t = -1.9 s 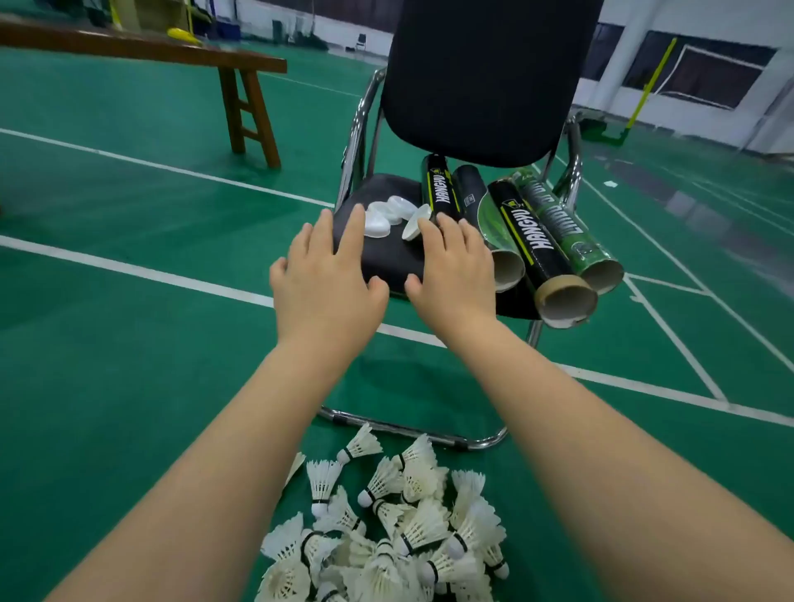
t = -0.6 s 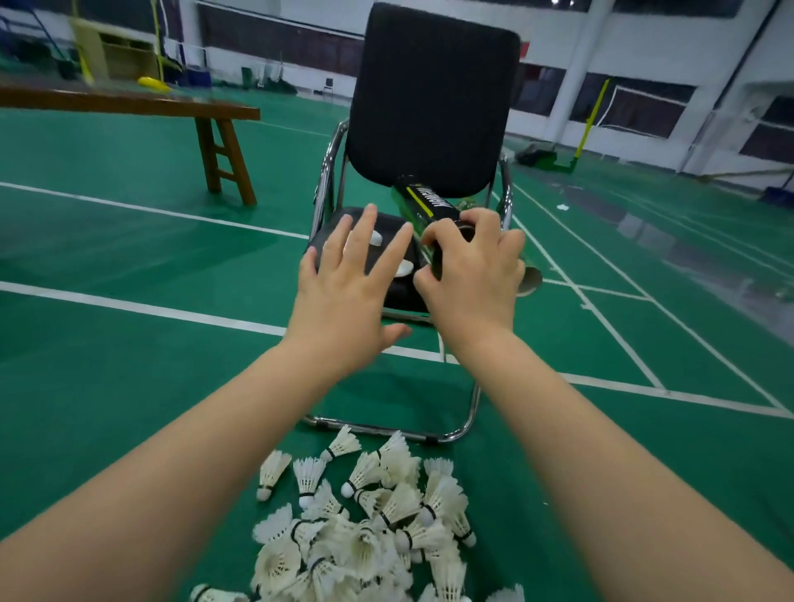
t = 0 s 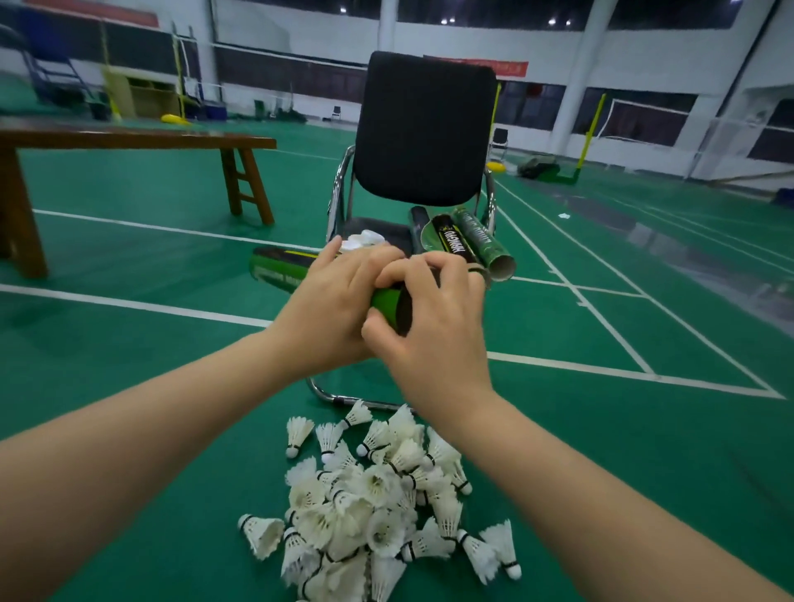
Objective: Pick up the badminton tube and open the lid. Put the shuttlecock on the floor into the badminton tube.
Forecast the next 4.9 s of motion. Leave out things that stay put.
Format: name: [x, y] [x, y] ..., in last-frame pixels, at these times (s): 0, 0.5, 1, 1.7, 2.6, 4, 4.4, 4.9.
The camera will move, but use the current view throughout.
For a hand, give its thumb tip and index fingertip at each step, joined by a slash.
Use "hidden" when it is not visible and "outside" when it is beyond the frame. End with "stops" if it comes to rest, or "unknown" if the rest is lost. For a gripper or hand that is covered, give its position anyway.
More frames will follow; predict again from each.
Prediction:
green and black badminton tube: [310, 276] [209, 355] [231, 413] [261, 435] [245, 442] [220, 447] [223, 449] [247, 450]
white feather shuttlecock: hidden hidden hidden [379, 472] [346, 413] hidden hidden hidden
white feather shuttlecock: hidden hidden hidden hidden hidden [368, 446] [342, 427] hidden
left hand: [399, 314]/[402, 253] [317, 399]/[324, 350] [319, 449]/[323, 396] [345, 457]/[343, 411] [339, 451]/[334, 408] [315, 452]/[307, 409] [323, 457]/[314, 412] [342, 468]/[345, 428]
right hand: [372, 307]/[380, 279] [298, 385]/[309, 364] [343, 402]/[346, 390] [393, 451]/[390, 459] [338, 419]/[333, 439] [374, 445]/[371, 442] [350, 419]/[348, 413] [311, 467]/[304, 467]

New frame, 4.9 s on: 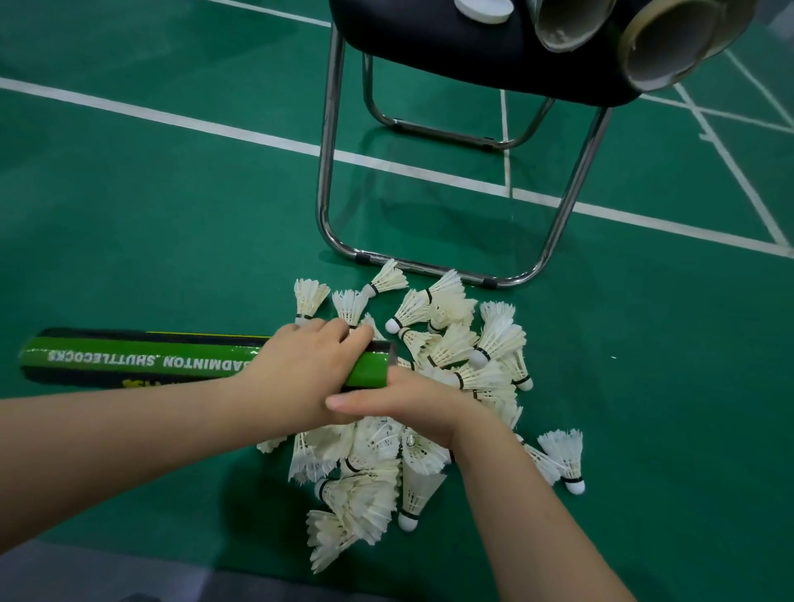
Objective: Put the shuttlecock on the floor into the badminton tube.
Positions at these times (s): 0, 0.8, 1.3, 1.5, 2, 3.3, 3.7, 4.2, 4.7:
green and black badminton tube: [211, 359] [199, 362] [201, 365] [210, 364] [350, 360] [320, 354] [329, 362] [349, 373] [345, 372]
white feather shuttlecock: hidden [434, 396] [455, 386] [447, 380] [383, 350] hidden hidden hidden hidden
white feather shuttlecock: hidden hidden hidden hidden hidden [368, 427] [388, 338] hidden hidden
left hand: [371, 384]/[375, 322] [352, 390]/[340, 331] [353, 396]/[342, 334] [359, 397]/[346, 332] [363, 401]/[345, 332] [327, 391]/[304, 331] [337, 402]/[314, 340] [356, 423]/[338, 356] [351, 414]/[333, 344]
right hand: [319, 398]/[311, 387] [430, 411]/[432, 407] [450, 389]/[449, 385] [473, 371]/[462, 377] [385, 354]/[363, 362] [386, 395]/[389, 424] [417, 316]/[407, 359] [301, 391]/[301, 398] [381, 315]/[355, 346]

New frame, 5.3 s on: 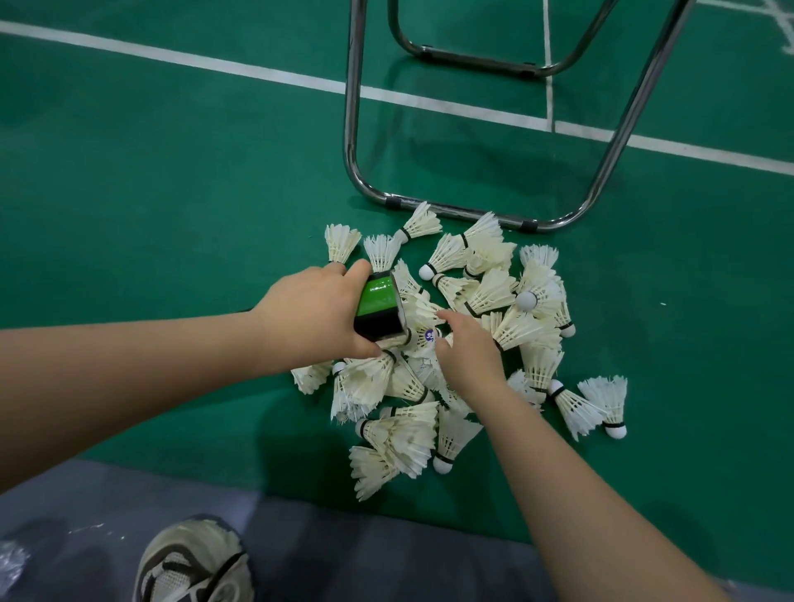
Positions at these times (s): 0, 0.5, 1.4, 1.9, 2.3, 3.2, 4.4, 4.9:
green and black badminton tube: [378, 307] [373, 303] [373, 304] [369, 298] [370, 324] [352, 305] [356, 307] [364, 308]
white feather shuttlecock: hidden [427, 327] [443, 314] [397, 294] hidden hidden hidden hidden
white feather shuttlecock: hidden hidden hidden hidden hidden hidden [465, 338] [480, 323]
left hand: [385, 346]/[363, 278] [380, 342]/[360, 278] [380, 342]/[359, 279] [377, 336]/[356, 273] [374, 372]/[362, 309] [359, 346]/[336, 284] [364, 347]/[341, 287] [373, 351]/[351, 288]
right hand: [440, 333]/[436, 312] [427, 349]/[449, 314] [461, 299]/[452, 298] [392, 274]/[376, 293] [329, 345]/[329, 349] [451, 353]/[457, 319] [485, 344]/[484, 333] [507, 318]/[504, 323]

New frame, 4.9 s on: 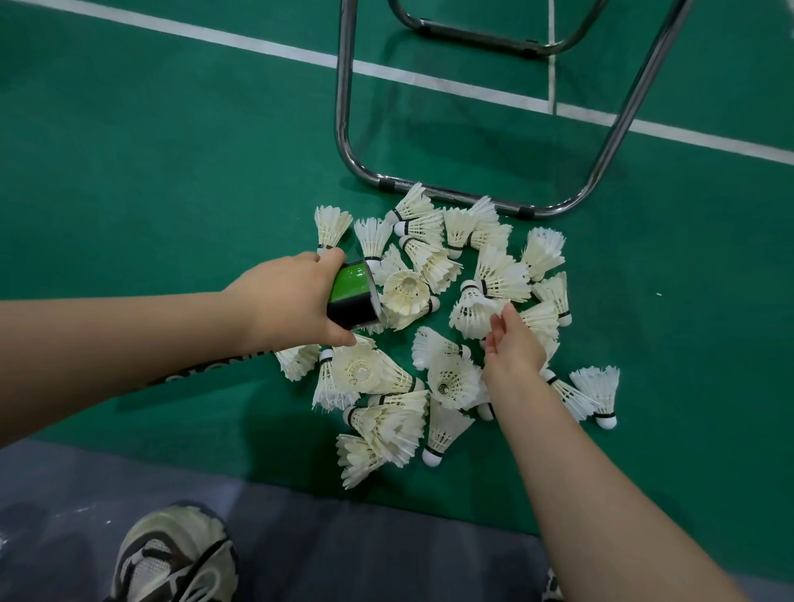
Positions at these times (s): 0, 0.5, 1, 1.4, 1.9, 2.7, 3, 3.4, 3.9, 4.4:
green and black badminton tube: [352, 294] [358, 297] [349, 299] [358, 294] [373, 290] [396, 296] [391, 295] [384, 293] [386, 292] [394, 293]
white feather shuttlecock: [474, 312] [455, 321] [439, 298] [473, 282] [409, 282] hidden hidden hidden hidden hidden
white feather shuttlecock: hidden hidden hidden [445, 365] [445, 365] [445, 365] [438, 358] [450, 333] [429, 285] hidden
left hand: [361, 339]/[339, 273] [368, 342]/[350, 265] [357, 342]/[337, 276] [367, 338]/[349, 266] [382, 335]/[361, 266] [401, 341]/[381, 270] [397, 340]/[377, 268] [392, 339]/[371, 267] [395, 339]/[373, 269] [404, 341]/[382, 276]
right hand: [501, 306]/[498, 312] [467, 326]/[473, 317] [451, 315]/[448, 314] [490, 285]/[489, 272] [413, 272]/[399, 281] [482, 308]/[468, 314] [413, 361]/[424, 349] [475, 311]/[466, 326] [434, 273]/[430, 280] [380, 299]/[381, 309]

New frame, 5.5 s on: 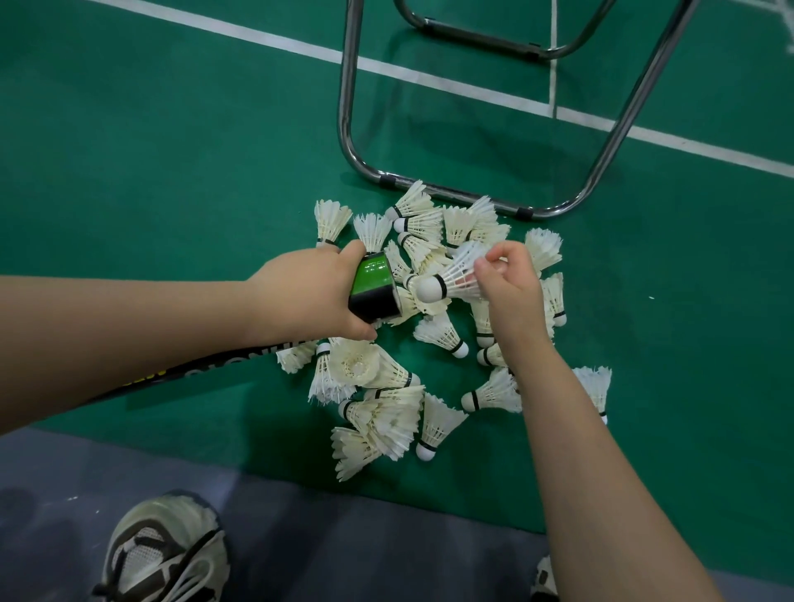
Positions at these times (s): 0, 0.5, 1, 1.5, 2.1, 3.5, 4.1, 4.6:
green and black badminton tube: [372, 288] [375, 281] [322, 259] [302, 256] [314, 263] [351, 280] [344, 296] [338, 276]
white feather shuttlecock: [454, 277] [401, 270] hidden hidden hidden hidden hidden hidden
white feather shuttlecock: [329, 377] [329, 377] [329, 377] [329, 377] [335, 361] [374, 271] hidden hidden
left hand: [380, 333]/[356, 265] [381, 327]/[358, 263] [335, 305]/[303, 245] [311, 299]/[277, 239] [322, 306]/[290, 245] [357, 321]/[333, 260] [355, 344]/[330, 281] [349, 313]/[324, 250]
right hand: [479, 257]/[479, 258] [396, 240]/[392, 267] [337, 215]/[322, 243] [347, 349]/[352, 331] [323, 384]/[326, 367] [373, 232]/[363, 255] [318, 332]/[314, 336] [391, 219]/[383, 215]

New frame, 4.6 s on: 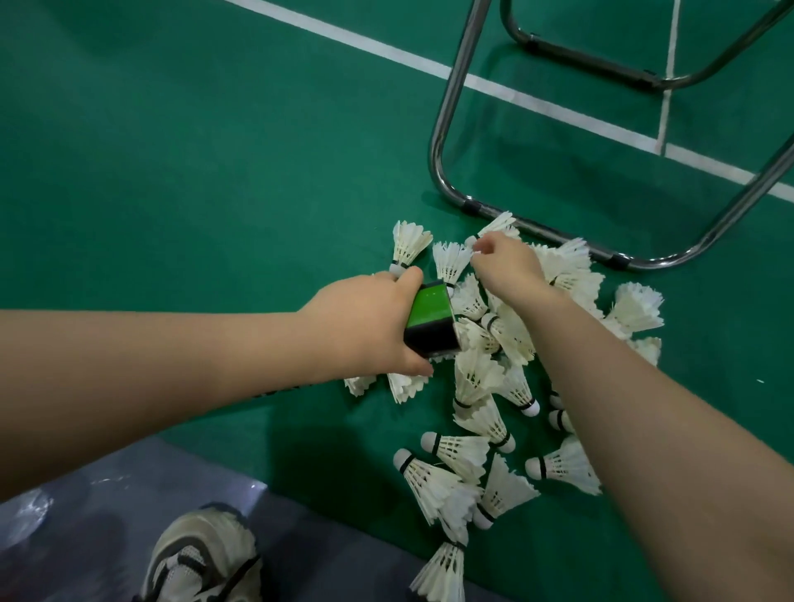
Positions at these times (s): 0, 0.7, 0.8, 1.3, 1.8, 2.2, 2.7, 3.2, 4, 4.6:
green and black badminton tube: [429, 320] [440, 322] [443, 322] [486, 324] [501, 360] [452, 365] [412, 344] [412, 325] [429, 332] [413, 327]
white feather shuttlecock: [450, 262] [476, 241] [494, 253] [531, 320] hidden hidden hidden hidden hidden hidden
white feather shuttlecock: [468, 299] [468, 299] [468, 299] [468, 299] [468, 299] [468, 299] [481, 284] [495, 268] hidden hidden
left hand: [437, 365]/[416, 287] [439, 360]/[423, 295] [442, 361]/[426, 296] [486, 371]/[466, 301] [505, 412]/[489, 334] [457, 409]/[436, 338] [415, 384]/[393, 324] [416, 368]/[394, 304] [439, 373]/[411, 311] [420, 370]/[398, 301]
right hand: [482, 254]/[472, 247] [487, 238]/[491, 263] [511, 250]/[515, 278] [529, 304]/[521, 335] [485, 424]/[476, 418] [516, 288]/[505, 307] [471, 307]/[445, 272] [519, 253]/[511, 269] [441, 381]/[401, 360] [439, 329]/[437, 325]

